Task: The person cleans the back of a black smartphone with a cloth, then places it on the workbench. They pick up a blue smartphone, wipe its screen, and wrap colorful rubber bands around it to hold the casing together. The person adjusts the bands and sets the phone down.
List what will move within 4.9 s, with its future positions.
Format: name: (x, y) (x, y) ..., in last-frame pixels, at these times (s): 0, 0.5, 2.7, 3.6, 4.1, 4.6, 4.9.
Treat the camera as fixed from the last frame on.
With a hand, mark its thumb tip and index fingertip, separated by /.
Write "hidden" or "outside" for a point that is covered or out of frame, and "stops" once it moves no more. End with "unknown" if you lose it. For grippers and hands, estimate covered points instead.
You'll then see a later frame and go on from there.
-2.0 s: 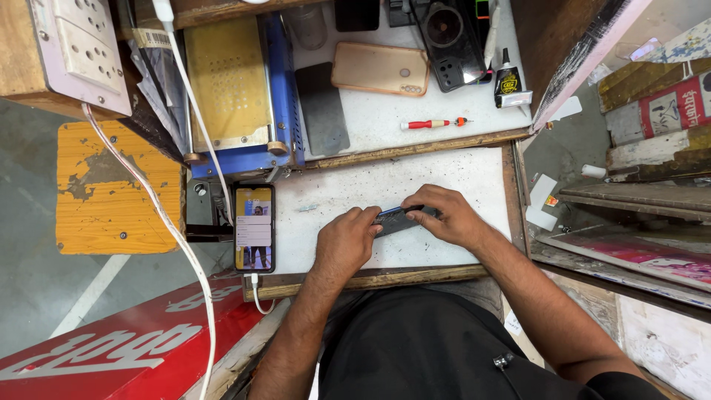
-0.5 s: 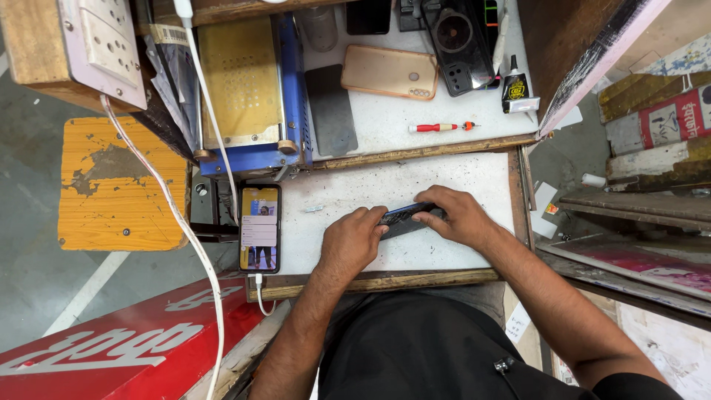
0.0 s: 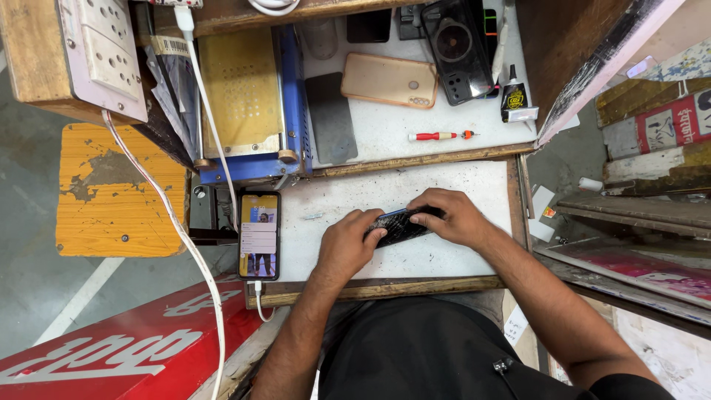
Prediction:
blue smartphone with cracked screen: (400, 224) (374, 216) (375, 225) (378, 237) stops
left hand: (385, 232)/(379, 212) (366, 204)/(355, 189) (379, 201)/(374, 195) (381, 211)/(388, 200) stops
right hand: (412, 221)/(410, 208) (396, 233)/(392, 225) outside (416, 197)/(411, 190) outside outside (491, 199)/(475, 200)

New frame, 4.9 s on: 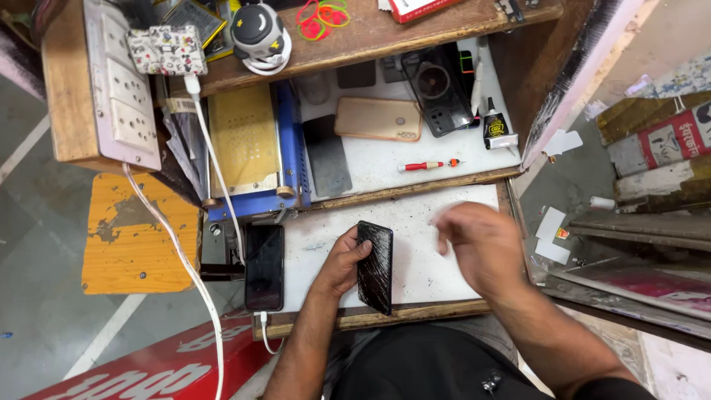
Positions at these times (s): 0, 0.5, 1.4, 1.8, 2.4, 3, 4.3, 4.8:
blue smartphone with cracked screen: (375, 267) (376, 268) (380, 289) (372, 280) (334, 256) (378, 225) (366, 209) (380, 214)
pink rubber band: hidden (393, 237) (395, 249) (393, 247) (393, 237) (379, 219) (365, 201) (379, 214)
left hand: (373, 241)/(381, 230) (372, 240)/(380, 229) (395, 277)/(390, 258) (383, 268)/(383, 243) (327, 238)/(319, 222) (388, 228)/(371, 232) (369, 214)/(359, 222) (388, 235)/(361, 202)
right hand: (463, 224)/(448, 225) (388, 242)/(380, 233) (418, 227)/(394, 247) (414, 235)/(413, 256) (481, 241)/(492, 258) (385, 270)/(386, 228) (383, 280)/(389, 245) (394, 250)/(399, 237)

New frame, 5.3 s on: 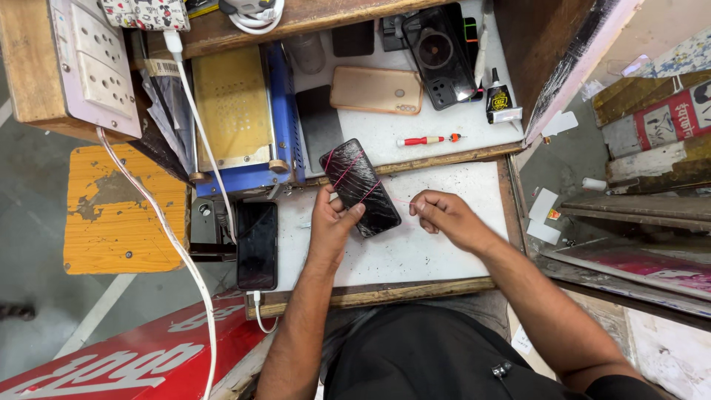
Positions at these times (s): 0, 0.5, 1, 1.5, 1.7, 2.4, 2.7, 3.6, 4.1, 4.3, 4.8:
blue smartphone with cracked screen: (360, 188) (369, 178) (386, 195) (393, 187) (390, 188) (388, 201) (385, 206) (396, 214) stops
pink rubber band: (351, 180) (366, 177) (386, 192) (394, 186) (392, 187) (388, 200) (385, 205) (396, 208) stops
left hand: (367, 203)/(351, 179) (375, 197)/(353, 183) (373, 207)/(363, 180) (379, 230)/(367, 200) (379, 234)/(365, 210) (376, 208)/(366, 202) (372, 211)/(364, 200) (385, 217)/(378, 203) (385, 218)/(379, 202) (385, 220)/(379, 208) (385, 219)/(379, 213)
right hand: (411, 205)/(409, 216) (394, 223)/(387, 202) (401, 206)/(393, 190) (401, 202)/(391, 188) (400, 205)/(391, 191) (394, 214)/(385, 202) (406, 199)/(398, 180) (427, 165)/(413, 180) (430, 167)/(417, 182) (435, 167)/(423, 186) (440, 153)/(427, 175)

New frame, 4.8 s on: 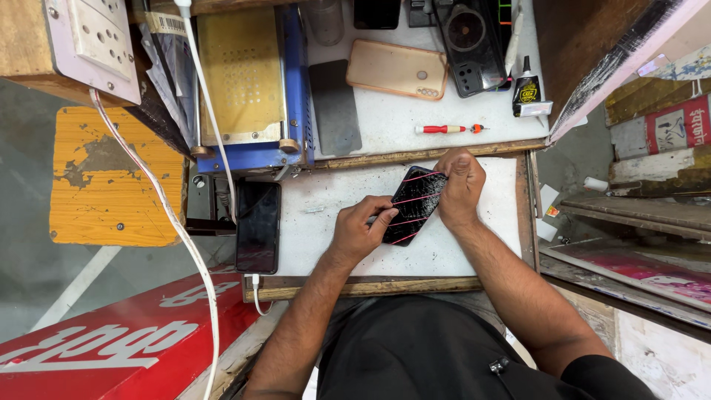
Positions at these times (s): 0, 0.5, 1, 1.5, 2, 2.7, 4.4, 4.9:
blue smartphone with cracked screen: (413, 206) (415, 202) (412, 204) (386, 199) (390, 220) (397, 215) (368, 214) (368, 213)
pink rubber band: (414, 201) (415, 196) (413, 198) (386, 198) (391, 218) (396, 216) (369, 211) (369, 210)
left hand: (396, 211)/(390, 205) (388, 197)/(384, 190) (396, 210)/(393, 198) (378, 207)/(377, 196) (378, 213)/(390, 204) (370, 233)/(363, 221) (368, 211)/(366, 197) (367, 210)/(367, 195)
right hand: (466, 149)/(446, 170) (465, 147)/(445, 168) (453, 154)/(438, 159) (454, 179)/(454, 173) (473, 190)/(469, 179) (435, 210)/(428, 197) unknown

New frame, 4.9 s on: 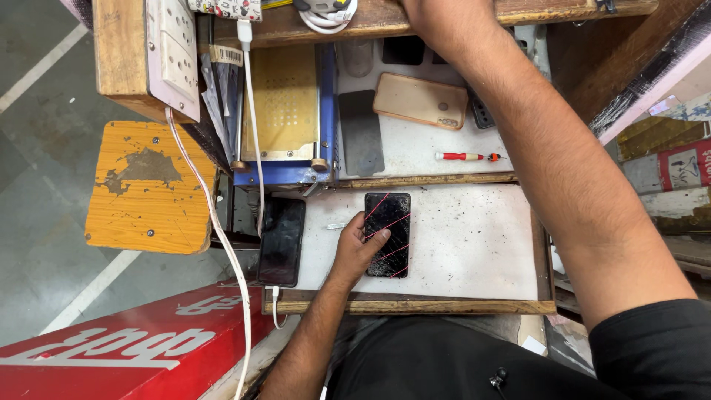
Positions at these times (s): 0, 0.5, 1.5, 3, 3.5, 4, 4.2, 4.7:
blue smartphone with cracked screen: (388, 234) (382, 239) (400, 286) (413, 250) (409, 240) (411, 247) (416, 251) (415, 251)
pink rubber band: (389, 231) (383, 235) (400, 284) (411, 242) (409, 238) (414, 239) (419, 245) (420, 245)
green rubber band: hidden hidden (432, 247) (441, 232) (406, 227) (419, 234) (423, 237) (411, 245)
left hand: (388, 231)/(387, 217) (380, 231)/(380, 215) (394, 272)/(407, 249) (412, 250)/(405, 231) (359, 228)/(363, 232) (411, 254)/(381, 255) (415, 262)/(382, 260) (417, 267)/(383, 260)

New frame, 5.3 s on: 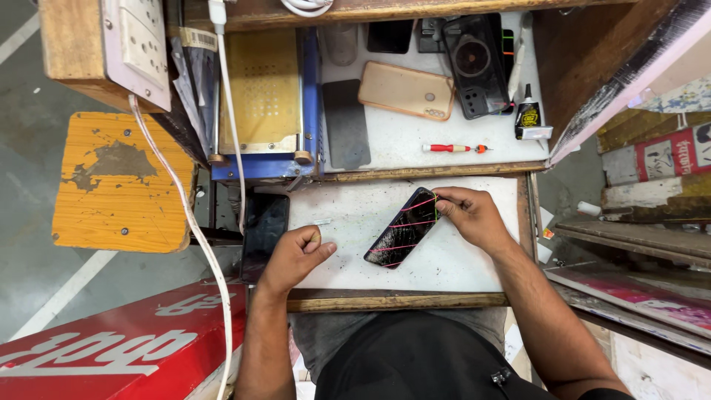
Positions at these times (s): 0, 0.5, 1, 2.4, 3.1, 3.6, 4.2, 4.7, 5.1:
blue smartphone with cracked screen: (403, 228) (406, 230) (421, 216) (414, 205) (426, 200) (376, 192) (380, 194) (373, 191) (371, 192)
pink rubber band: (405, 226) (409, 226) (423, 212) (416, 201) (426, 197) (375, 190) (379, 192) (372, 189) (370, 190)
green rubber band: (383, 227) (404, 225) (417, 221) (415, 199) (426, 195) (379, 187) (382, 191) (375, 190) (373, 190)
left hand: (338, 247)/(308, 254) (427, 265)/(415, 253) (416, 254)/(390, 253) (399, 244)/(379, 245) (388, 243)/(383, 221) (373, 211)/(377, 199) (375, 211)/(377, 198) (373, 210)/(373, 199) (370, 211)/(371, 200)
right hand: (435, 204)/(430, 191) (426, 222)/(426, 207) (426, 208)/(418, 197) (418, 201)/(413, 189) (427, 202)/(430, 181) (411, 224)/(401, 208) (407, 219)/(401, 227) (408, 215)/(403, 228) (409, 221)/(398, 223)

